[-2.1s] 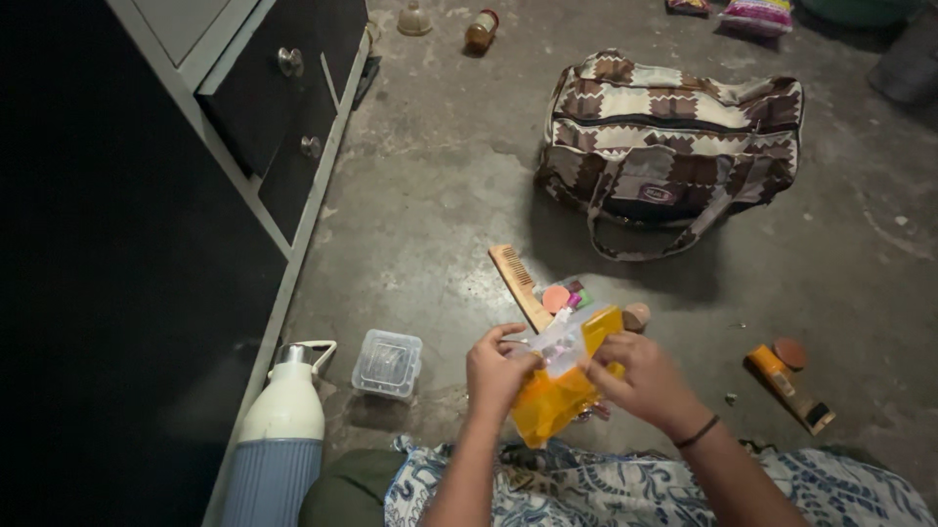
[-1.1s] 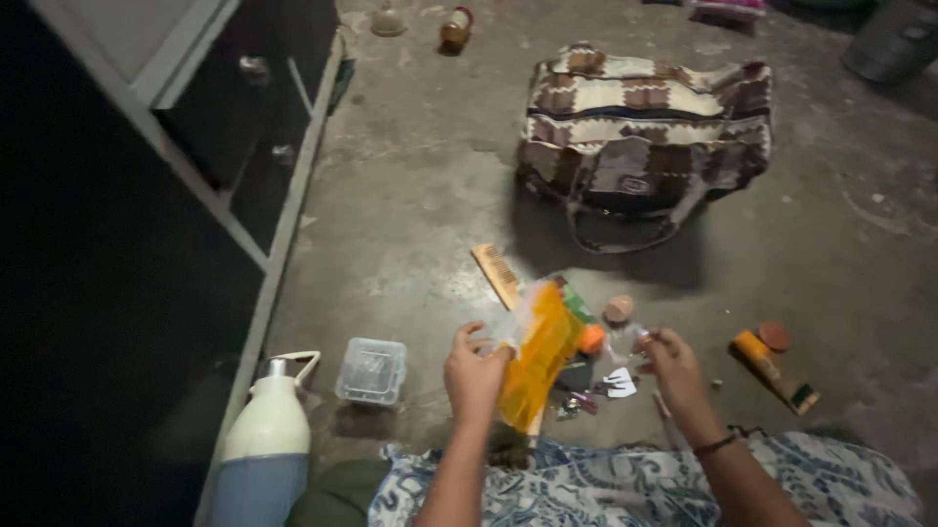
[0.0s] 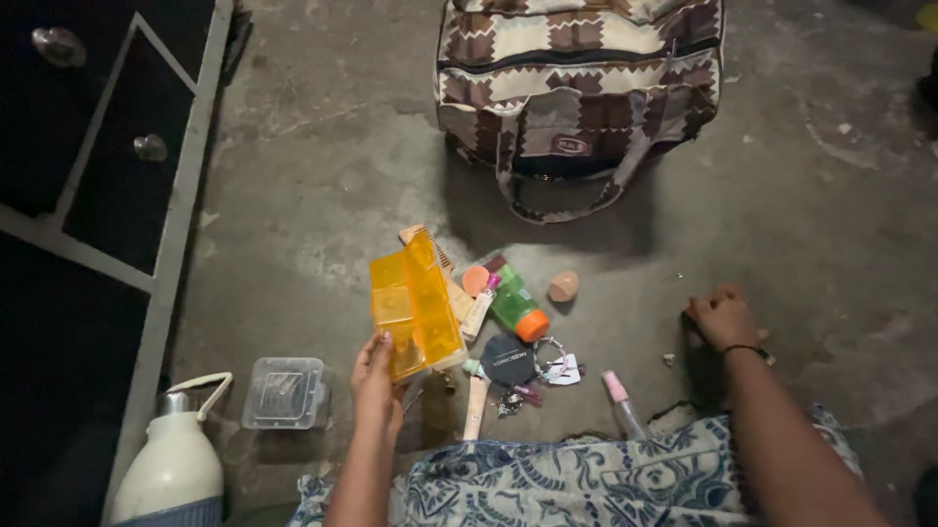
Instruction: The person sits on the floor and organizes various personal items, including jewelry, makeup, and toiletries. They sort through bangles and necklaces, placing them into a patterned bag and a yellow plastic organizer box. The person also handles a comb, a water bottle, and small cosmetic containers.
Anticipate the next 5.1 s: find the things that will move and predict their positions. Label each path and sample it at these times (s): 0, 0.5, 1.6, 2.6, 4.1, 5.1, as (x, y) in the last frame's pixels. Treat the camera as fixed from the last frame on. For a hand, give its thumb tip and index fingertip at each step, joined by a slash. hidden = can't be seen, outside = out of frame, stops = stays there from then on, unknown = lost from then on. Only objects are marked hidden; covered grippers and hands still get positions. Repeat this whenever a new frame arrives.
yellow plastic organizer box: (416, 309) (413, 333) (432, 375) (432, 375) (432, 375) (406, 348)
round rust-orange makeup puff: hidden (626, 337) (634, 498) (605, 483) (587, 456) (465, 473)
left hand: (385, 337)/(383, 332) (398, 355)/(381, 350) (581, 454)/(580, 428) (564, 452)/(570, 439) (552, 458)/(558, 432) (394, 361)/(400, 352)
right hand: (691, 298)/(708, 299) (655, 346)/(650, 332) (626, 458)/(595, 396) (604, 437)/(583, 400) (598, 446)/(574, 405) (490, 418)/(485, 383)

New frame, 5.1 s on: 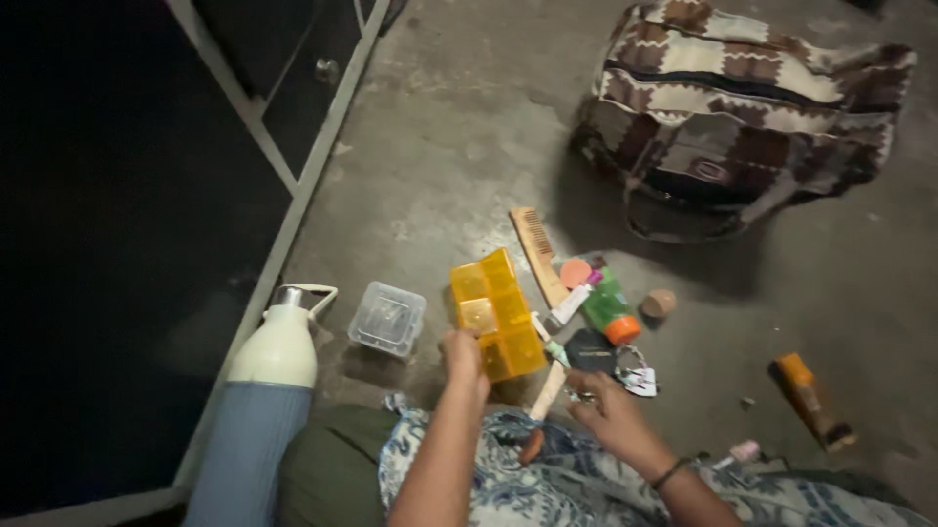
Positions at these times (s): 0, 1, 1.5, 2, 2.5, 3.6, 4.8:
yellow plastic organizer box: (495, 315) (523, 295) (532, 296) (471, 282) (432, 291) (490, 317) (496, 355)
left hand: (474, 325)/(478, 319) (504, 297)/(509, 291) (510, 299)/(517, 290) (456, 293)/(457, 289) (409, 310)/(424, 297) (467, 309)/(458, 313) (472, 334)/(460, 322)
right hand: (568, 402)/(566, 368) (575, 348)/(577, 319) (588, 343)/(590, 313) (587, 347)/(596, 318) (526, 447)/(511, 425) (584, 392)/(582, 388) (672, 422)/(653, 407)

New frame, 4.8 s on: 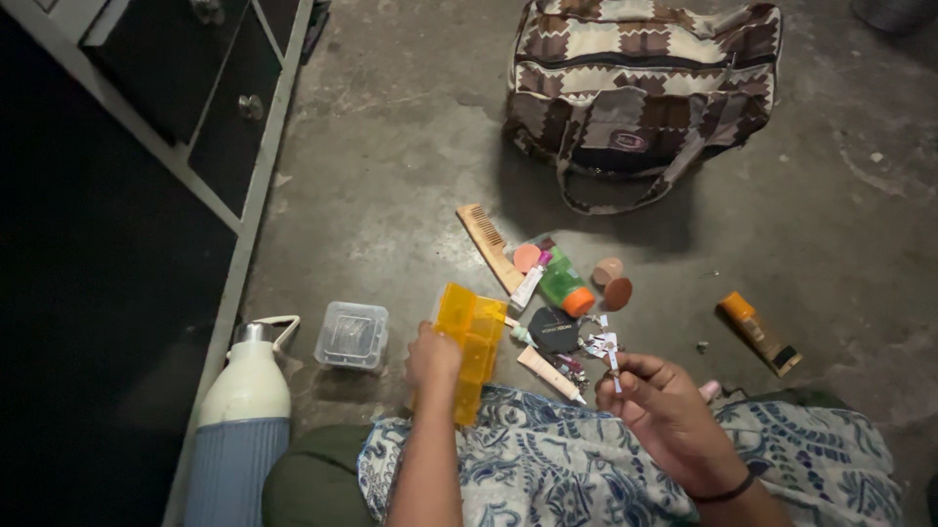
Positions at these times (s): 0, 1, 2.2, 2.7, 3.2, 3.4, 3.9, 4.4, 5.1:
yellow plastic organizer box: (466, 348) (451, 345) (407, 311) (407, 321) (429, 329) (433, 330) (445, 341) (468, 361) (462, 355)
round black compact: (554, 329) (554, 329) (554, 329) (554, 329) (579, 334) (571, 328) stops
small white earring card: (613, 359) hidden (407, 273) (413, 286) (440, 292) (445, 292) (460, 303) (484, 328) hidden
small white earring card: (489, 313) (489, 313) (489, 313) (489, 313) (489, 313) (489, 313) (511, 317) (531, 328) (558, 331)
left hand: (442, 334)/(430, 325) (495, 341)/(441, 308) (388, 291)/(358, 293) (400, 296)/(364, 298) (429, 299)/(388, 298) (432, 298)/(390, 298) (447, 306)/(406, 303) (472, 321)/(435, 322) (526, 328)/(523, 315)
right hand: (625, 376)/(609, 366) (517, 360)/(496, 336) (538, 353)/(525, 336) (485, 401)/(463, 366) (540, 368)/(533, 357) (489, 355)/(480, 337) (519, 361)/(511, 346) (543, 349)/(538, 336) (575, 343)/(579, 321)

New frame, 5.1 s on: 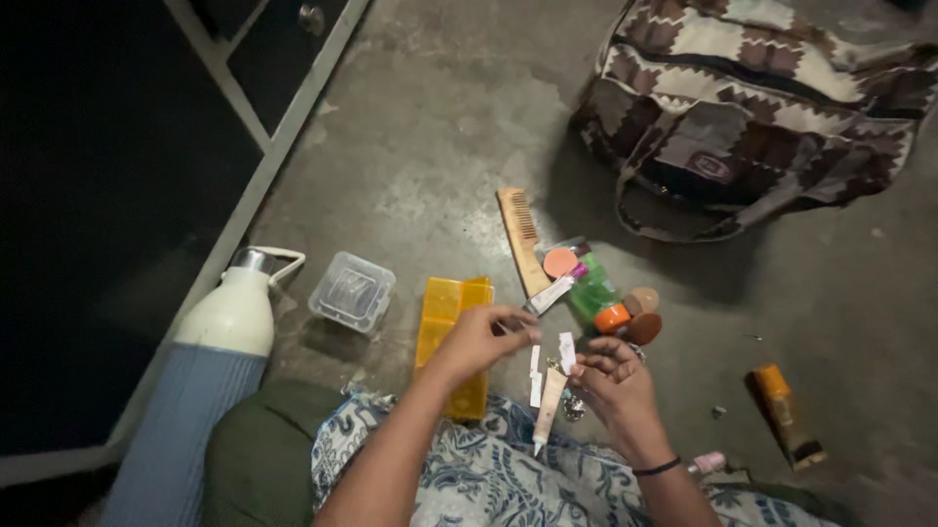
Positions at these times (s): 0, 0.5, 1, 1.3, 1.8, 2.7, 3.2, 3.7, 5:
yellow plastic organizer box: (454, 347) (454, 347) (454, 347) (454, 347) (454, 347) (467, 347) (468, 344) (469, 342) (481, 357)
small white earring card: (567, 351) (549, 358) (550, 354) (551, 355) (555, 356) (558, 350) (555, 355) (543, 364) (509, 306)
left hand: (534, 338)/(535, 323) (536, 349)/(540, 346) (539, 351)/(543, 344) (539, 352)/(543, 343) (540, 361)/(544, 347) (502, 327)/(462, 289) (494, 319)/(452, 287) (495, 311)/(448, 286) (484, 307)/(451, 291)
right hand: (581, 369)/(592, 347) (560, 375)/(571, 334) (562, 373)/(577, 336) (560, 371)/(574, 335) (563, 370)/(588, 333) (575, 364)/(582, 341) (572, 366)/(577, 346) (560, 375)/(563, 354) (522, 315)/(521, 307)

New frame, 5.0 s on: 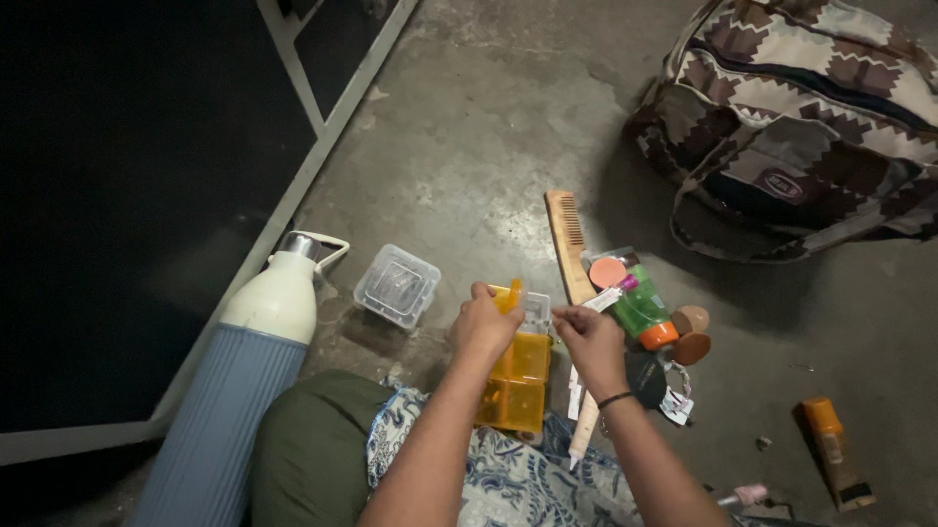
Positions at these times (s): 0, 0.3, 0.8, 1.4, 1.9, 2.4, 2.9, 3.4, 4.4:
yellow plastic organizer box: (513, 362) (511, 359) (509, 358) (491, 344) (498, 346) (490, 346) stops
small metal earrings: hidden hidden hidden (546, 335) (546, 335) (545, 337) (600, 349) (744, 370) (785, 362)
left hand: (521, 311)/(487, 292) (522, 313)/(486, 293) (525, 309)/(480, 291) (520, 310)/(466, 276) (516, 298)/(472, 271) (519, 293)/(500, 262) (517, 293)/(506, 267) stops
right hand: (558, 322)/(557, 313) (548, 305)/(533, 285) (555, 335)/(541, 318) (595, 385)/(588, 368) (629, 376)/(621, 361) (549, 352)/(541, 333) (617, 348)/(603, 315) (764, 372)/(745, 365) (574, 380)/(566, 356)

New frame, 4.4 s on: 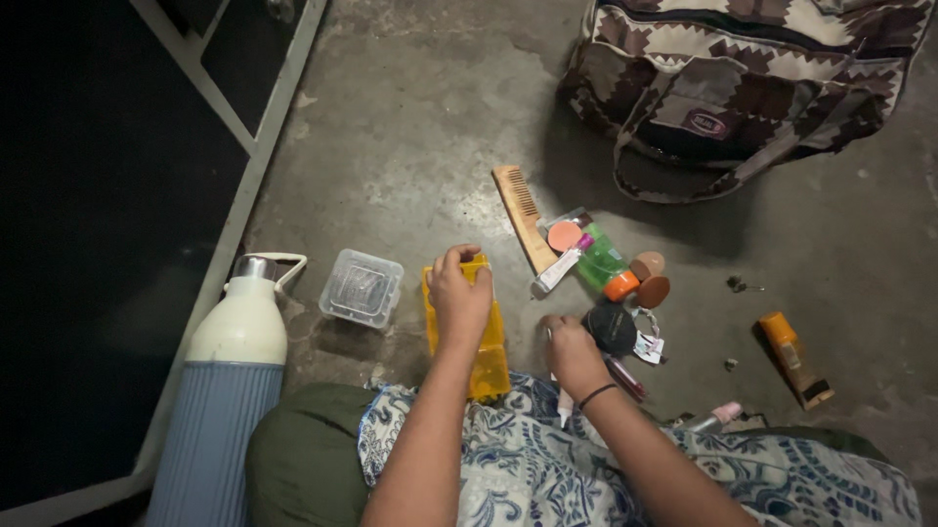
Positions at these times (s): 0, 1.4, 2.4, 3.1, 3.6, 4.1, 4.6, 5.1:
narrow white earring card: (550, 334) (515, 257) (514, 255) (523, 260) (533, 271) (533, 272) (542, 278) (546, 278)
left hand: (482, 270)/(473, 251) (510, 272)/(513, 270) (510, 267)/(514, 262) (516, 270)/(520, 267) (527, 281)/(531, 278) (527, 283)/(527, 278) (533, 287)/(533, 279) (536, 286)/(535, 279)
right hand: (553, 341)/(542, 320) (556, 305)/(548, 295) (581, 330)/(574, 316) (567, 355)/(564, 346) (564, 355)/(566, 348) (566, 325)/(578, 319) (546, 287)/(537, 292) (554, 285)/(551, 286)

